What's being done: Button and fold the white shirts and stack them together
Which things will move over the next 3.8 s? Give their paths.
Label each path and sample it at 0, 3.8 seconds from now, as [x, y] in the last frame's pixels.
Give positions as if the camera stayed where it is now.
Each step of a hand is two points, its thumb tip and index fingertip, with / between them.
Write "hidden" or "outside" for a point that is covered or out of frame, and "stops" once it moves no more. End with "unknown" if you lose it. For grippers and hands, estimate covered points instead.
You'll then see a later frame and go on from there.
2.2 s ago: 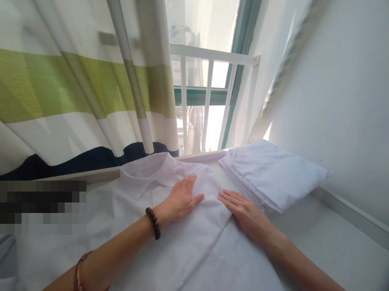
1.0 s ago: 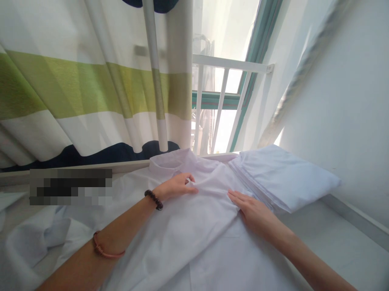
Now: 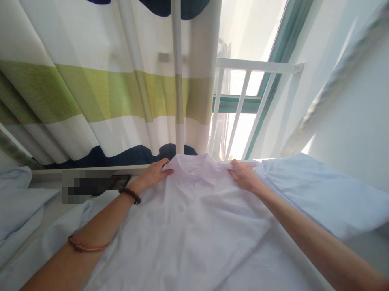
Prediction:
white long-sleeved collared shirt: [194, 226] [196, 238]
left hand: [174, 168]/[171, 167] [165, 216]/[161, 216]
right hand: [230, 168]/[229, 168] [244, 173]/[244, 173]

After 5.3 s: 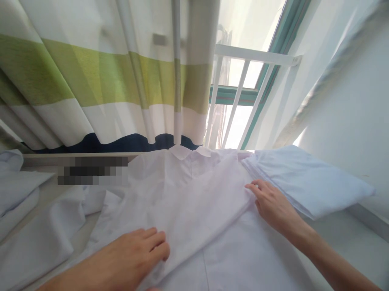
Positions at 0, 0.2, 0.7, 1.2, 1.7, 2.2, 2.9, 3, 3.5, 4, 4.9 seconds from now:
white long-sleeved collared shirt: [188, 222] [189, 225] [185, 227] [187, 235] [186, 233] [180, 233] [174, 229] [174, 228] [181, 224] stops
right hand: [259, 196]/[244, 191] [226, 185]/[221, 173] [216, 183]/[217, 172] [223, 179]/[225, 170] [212, 192]/[212, 178] [212, 189]/[212, 180] [190, 176]/[188, 176] [195, 167]/[194, 175] [250, 190]/[241, 194] [235, 208]/[234, 192] [243, 191]/[239, 186]

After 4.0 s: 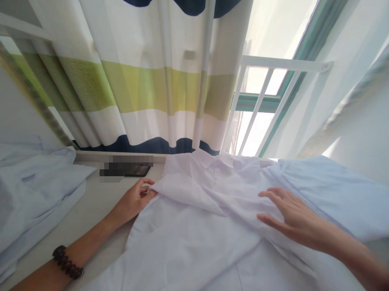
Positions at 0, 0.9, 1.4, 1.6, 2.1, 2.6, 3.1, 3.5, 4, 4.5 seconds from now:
white long-sleeved collared shirt: [207, 226] [205, 225] [207, 225] [209, 224] [209, 225] [206, 226] [207, 226] [206, 226] [200, 222] [200, 215]
left hand: [159, 189]/[154, 187] [157, 191]/[159, 184] [162, 194]/[158, 183] [162, 194]/[157, 183] [164, 193]/[158, 184] [160, 193]/[158, 187] [153, 197]/[153, 191] [153, 201]/[152, 196] [151, 202]/[152, 202] [141, 195]/[148, 192]
right hand: [261, 215]/[258, 199] [270, 198]/[264, 193] [282, 214]/[279, 220] [292, 185]/[286, 188] [289, 214]/[278, 200] unknown

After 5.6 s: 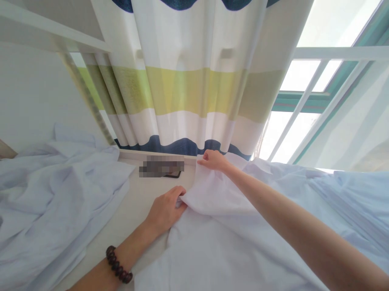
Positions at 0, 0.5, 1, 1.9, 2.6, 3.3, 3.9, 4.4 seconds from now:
white long-sleeved collared shirt: [241, 230] [240, 230] [239, 232] [256, 239] [256, 222] [252, 222] [250, 212] [250, 215]
left hand: [184, 202]/[185, 201] [178, 196]/[182, 194] [175, 196]/[181, 188] [201, 206]/[225, 202] [324, 268]/[331, 271] [262, 206]/[255, 187] [264, 203]/[255, 191] [266, 210]/[272, 220]
right hand: [199, 159]/[203, 159] [199, 170]/[203, 170] [202, 158]/[202, 160] [308, 223]/[322, 229] [315, 207]/[314, 214] [306, 200]/[306, 212] [269, 203]/[268, 216] [268, 200]/[266, 211]

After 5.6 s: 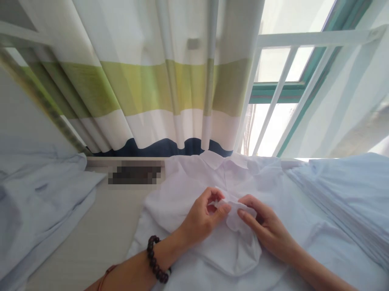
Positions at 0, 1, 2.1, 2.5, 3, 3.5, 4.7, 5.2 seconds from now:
left hand: [230, 206]/[223, 204] [239, 215]/[236, 221] [234, 216]/[226, 211] [232, 217]/[228, 210] [231, 213]/[224, 207] [228, 203]/[227, 204] [225, 215]/[222, 214] [225, 215]/[223, 215]
right hand: [237, 212]/[238, 216] [235, 218]/[239, 220] [235, 219]/[236, 220] [237, 211]/[238, 225] [238, 208]/[234, 212] [243, 206]/[236, 201] [250, 195]/[244, 190] [251, 192]/[245, 192]

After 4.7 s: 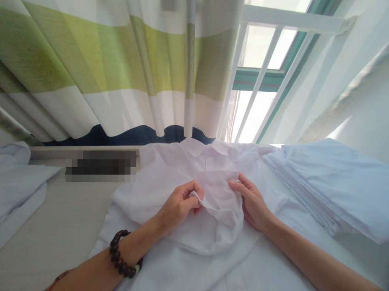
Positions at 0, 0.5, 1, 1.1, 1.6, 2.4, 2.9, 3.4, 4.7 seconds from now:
left hand: [202, 203]/[200, 202] [203, 203]/[200, 203] [209, 197]/[206, 197] [207, 196]/[206, 198] [199, 195]/[198, 197] [211, 207]/[210, 208] [212, 214]/[215, 214] [208, 214]/[210, 219] [218, 226]/[211, 216]
right hand: [228, 181]/[223, 177] [230, 178]/[224, 178] [220, 192]/[222, 186] [222, 188]/[226, 184] [224, 191]/[218, 178] [217, 205]/[223, 214] [220, 211]/[230, 220] [228, 212]/[237, 217] [223, 221]/[224, 219]

